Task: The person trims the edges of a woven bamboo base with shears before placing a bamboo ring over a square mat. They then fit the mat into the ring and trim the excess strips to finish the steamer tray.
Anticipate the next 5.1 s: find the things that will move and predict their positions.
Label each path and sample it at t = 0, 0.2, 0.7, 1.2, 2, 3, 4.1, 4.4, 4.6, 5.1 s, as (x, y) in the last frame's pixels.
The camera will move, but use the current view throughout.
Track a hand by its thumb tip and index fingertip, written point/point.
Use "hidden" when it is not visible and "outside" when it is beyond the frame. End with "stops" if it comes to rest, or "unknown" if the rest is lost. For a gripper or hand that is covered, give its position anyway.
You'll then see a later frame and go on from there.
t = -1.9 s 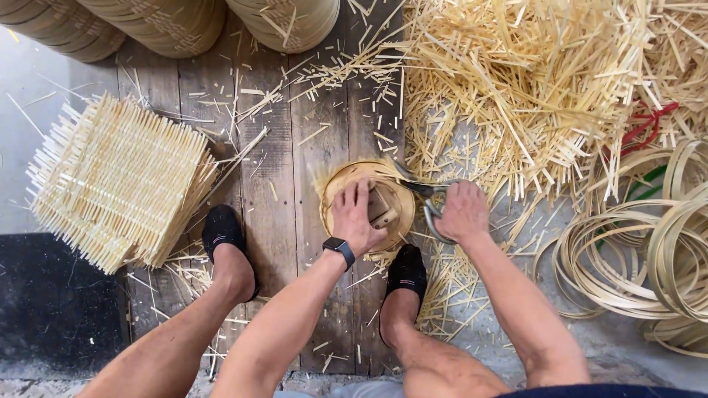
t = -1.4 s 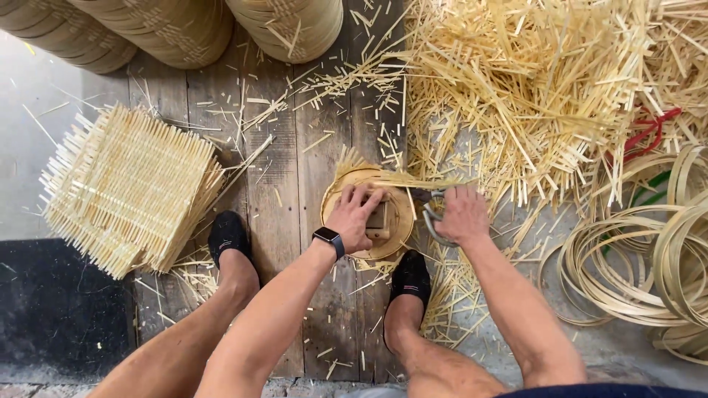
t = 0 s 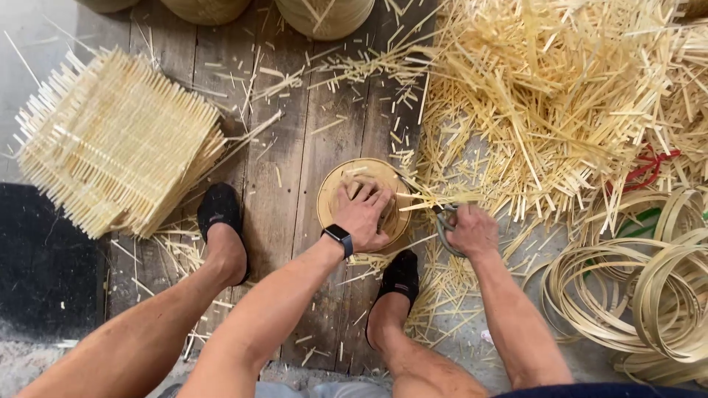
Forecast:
large metal shears: (439, 212) (436, 204) (435, 204) (513, 179) (498, 198) stops
round wooden mold with handle: (364, 202) (367, 204) (371, 208) (383, 191) (376, 218) (377, 195) (370, 210) (369, 207) (368, 210) (480, 208)
round woven bamboo tray: (364, 205) (367, 207) (370, 210) (382, 192) (375, 222) (379, 202) (374, 217) (374, 214) (365, 213) (362, 206)
left hand: (383, 236)/(385, 189) (380, 241)/(392, 197) (368, 245)/(398, 213) (397, 201)/(386, 170) (399, 177)/(390, 174) (354, 230)/(355, 224) (324, 194)/(341, 194) (318, 190)/(329, 192) (316, 188)/(326, 188) (313, 170)/(316, 174)
right hand: (448, 215)/(460, 220) (431, 212)/(460, 211) (437, 215)/(462, 206) (492, 212)/(526, 201) (415, 208)/(418, 211) (411, 226)/(407, 229) (355, 236)/(401, 184) (362, 226)/(405, 184) (365, 227)/(400, 185) (489, 219)/(524, 206)

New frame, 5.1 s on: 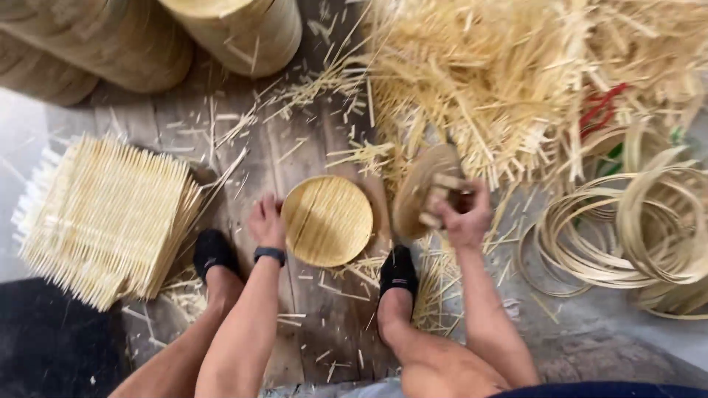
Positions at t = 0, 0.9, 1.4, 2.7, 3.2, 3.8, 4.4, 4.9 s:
round wooden mold with handle: (431, 193) (440, 219) (436, 213) (326, 207) (315, 197) hidden hidden hidden
round woven bamboo tray: (326, 220) (317, 172) outside outside outside hidden hidden hidden
woven bamboo mat: (107, 219) (107, 219) (107, 219) (107, 219) outside (307, 209) (303, 207) (315, 180)
left hand: (271, 198)/(277, 201) (291, 229)/(306, 210) outside (272, 203)/(273, 197) (52, 229)/(53, 224) (304, 273)/(302, 244) (265, 222)/(244, 207) (309, 237)/(330, 202)
right hand: (436, 202)/(464, 181) (427, 225)/(472, 204) (423, 220)/(470, 197) (357, 222)/(353, 214) (368, 226)/(363, 226) (361, 217)/(366, 210) (349, 216)/(354, 207) (359, 198)/(366, 188)

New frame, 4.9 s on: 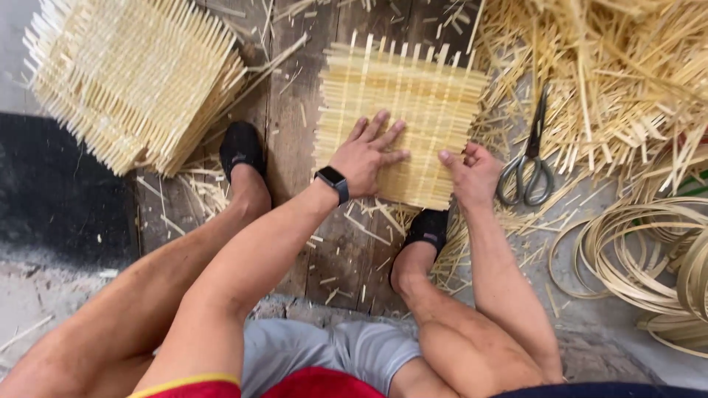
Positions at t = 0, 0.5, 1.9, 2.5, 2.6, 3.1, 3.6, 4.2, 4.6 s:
woven bamboo mat: (398, 124) (394, 138) (389, 149) stops
bamboo ring: hidden outside (507, 204) (442, 171) (432, 161) (417, 170) (387, 156) stops
left hand: (375, 184)/(408, 152) (382, 205)/(417, 165) (480, 122)/(484, 141) (368, 112)/(377, 133) (352, 116)/(355, 138) (335, 118)/(347, 119) (333, 145)/(331, 135) (336, 148)/(330, 141) (336, 155)/(331, 149)
right hand: (441, 157)/(449, 147) (697, 280)/outside (600, 184)/(575, 180) (537, 158)/(505, 163) (507, 164)/(485, 173) (493, 165)/(498, 157) (439, 162)/(445, 155) stops

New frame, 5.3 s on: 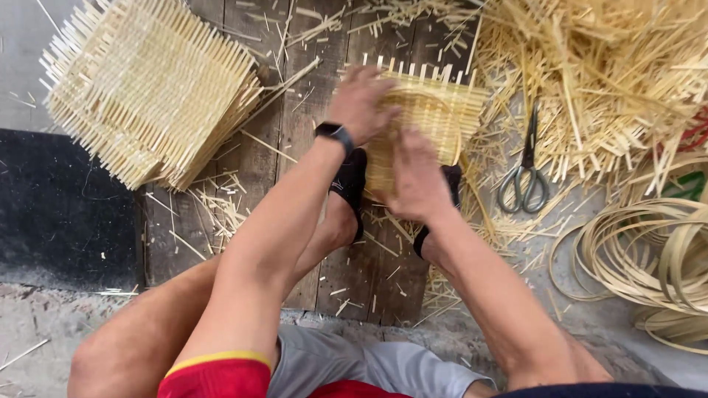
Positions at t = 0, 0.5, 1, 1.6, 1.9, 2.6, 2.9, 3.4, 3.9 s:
large metal shears: (525, 169) (525, 169) (525, 169) (525, 169) (525, 169) (534, 185) (527, 199) (506, 207) (480, 187)
round wooden mold with handle: hidden hidden hidden hidden (419, 174) (395, 180) (396, 178) (412, 166) (419, 178)
woven bamboo mat: (418, 133) (424, 123) (412, 167) (423, 143) (414, 183) (392, 183) (393, 181) (409, 166) (413, 178)
bamboo ring: (412, 142) (420, 131) (412, 167) (424, 143) (414, 183) (392, 183) (394, 181) (409, 166) (413, 178)
left hand: (395, 109)/(392, 86) (420, 77)/(421, 76) (418, 93)/(415, 95) (442, 124)/(432, 89) (396, 211)/(417, 203) (415, 204)/(383, 150) (409, 196)/(397, 144) (416, 188)/(421, 136) (443, 196)/(426, 151)
right hand: (378, 193)/(398, 137) (369, 183)/(381, 139) (437, 105)/(439, 108) (631, 174)/(636, 172) (548, 253)/(548, 252) (505, 209)/(530, 198) (502, 218)/(511, 212) (483, 219)/(506, 222) (486, 196)/(497, 196)

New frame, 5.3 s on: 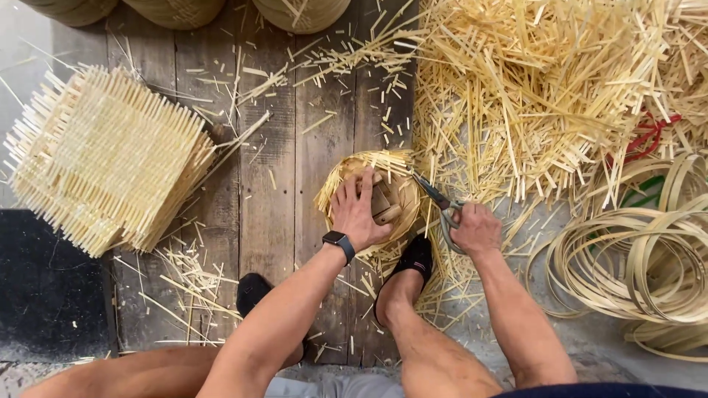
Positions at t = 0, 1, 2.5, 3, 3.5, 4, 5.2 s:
large metal shears: (445, 207) (436, 194) (441, 205) (437, 204) (432, 203) (430, 199) (438, 202)
round wooden mold with handle: (378, 201) (369, 198) (372, 205) (373, 206) (371, 206) (373, 208) (366, 212)
left hand: (385, 226)/(368, 168) (388, 230)/(391, 176) (382, 233)/(395, 193) (395, 226)/(371, 175) (400, 220)/(371, 175) (392, 241)/(395, 188) (385, 230)/(399, 216)
right hand: (453, 214)/(464, 214) (442, 200)/(462, 194) (451, 204)/(464, 205) (441, 213)/(464, 202) (438, 213)/(457, 205) (434, 209)/(459, 202) (453, 202)/(462, 202)

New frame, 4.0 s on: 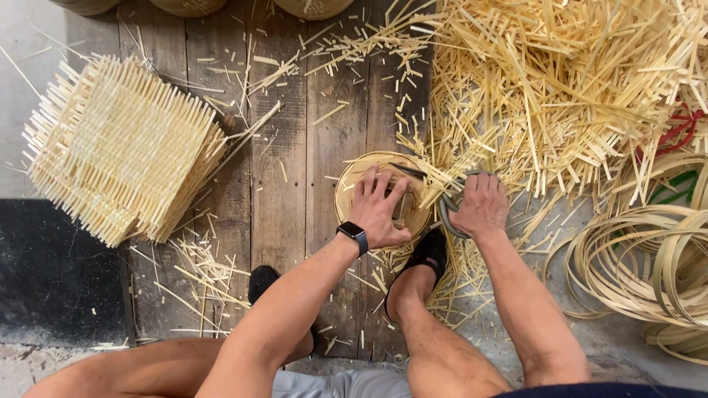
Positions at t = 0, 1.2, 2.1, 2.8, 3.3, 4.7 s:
large metal shears: (445, 190) (453, 193) (510, 173) (522, 175) stops
round wooden mold with handle: (384, 197) (376, 201) (377, 204) (380, 209) (381, 198) (386, 155)
woven bamboo mat: (383, 199) (377, 202) (378, 202) (379, 205) (380, 198) (383, 154)
bamboo ring: (383, 199) (377, 202) (378, 202) (379, 205) (380, 198) (383, 154)
left hand: (403, 232)/(407, 178) (396, 220)/(411, 206) (376, 148)/(373, 152) (384, 149)/(382, 152) (348, 171)/(338, 165) (353, 185)/(347, 174)
right hand: (446, 199)/(473, 192) (466, 192)/(476, 192) (484, 195)/(485, 195) (423, 200)/(427, 200) (425, 203)/(423, 205) (435, 167)/(448, 156)

